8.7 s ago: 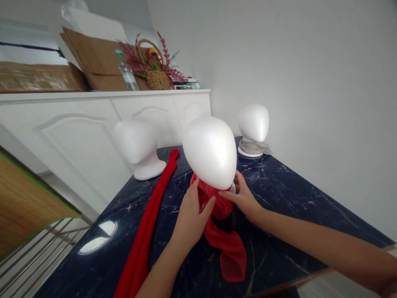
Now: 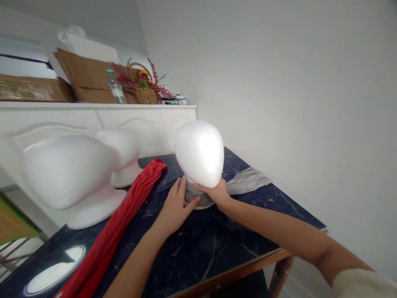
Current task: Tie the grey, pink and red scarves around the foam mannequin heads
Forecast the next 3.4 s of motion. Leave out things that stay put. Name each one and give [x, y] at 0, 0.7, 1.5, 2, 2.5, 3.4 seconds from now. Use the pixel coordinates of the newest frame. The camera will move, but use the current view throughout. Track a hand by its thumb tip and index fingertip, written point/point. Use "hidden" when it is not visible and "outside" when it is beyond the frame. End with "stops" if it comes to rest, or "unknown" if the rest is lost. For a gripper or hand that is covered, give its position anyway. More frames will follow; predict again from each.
white foam mannequin head: [200, 160] [182, 168] stops
grey scarf: [234, 185] [223, 197] [216, 202] [199, 237] [194, 239] [186, 219]
left hand: [197, 196]/[187, 177] [197, 219]/[202, 206] [193, 215]/[198, 217] [168, 237]/[170, 242] [168, 237]/[181, 219] [154, 227]/[155, 236]
right hand: [192, 188]/[204, 170] [205, 179]/[210, 184] unknown

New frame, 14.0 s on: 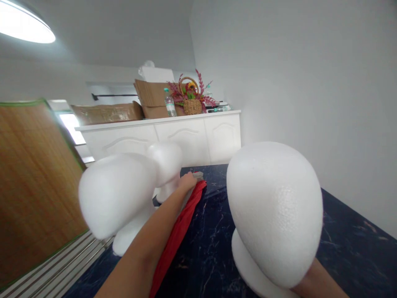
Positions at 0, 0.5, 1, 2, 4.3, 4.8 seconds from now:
grey scarf: [197, 176] [162, 225] hidden hidden [307, 192] [316, 232]
left hand: [199, 179]/[195, 177] [189, 151]/[185, 144] [100, 240]/[100, 184] unknown

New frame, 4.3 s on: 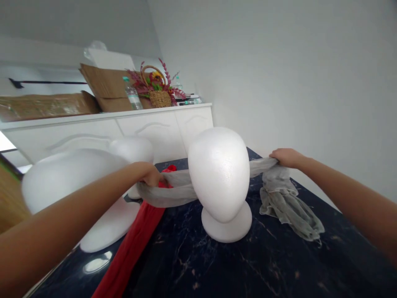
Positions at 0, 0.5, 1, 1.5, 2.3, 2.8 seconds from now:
grey scarf: [259, 168] [262, 194] [246, 258] [224, 269] [209, 235] [196, 239]
right hand: [279, 161]/[272, 164] [303, 188]/[299, 192] [239, 249]/[237, 241] [206, 260]/[207, 242] [251, 218]/[253, 213] [254, 212]/[250, 215]

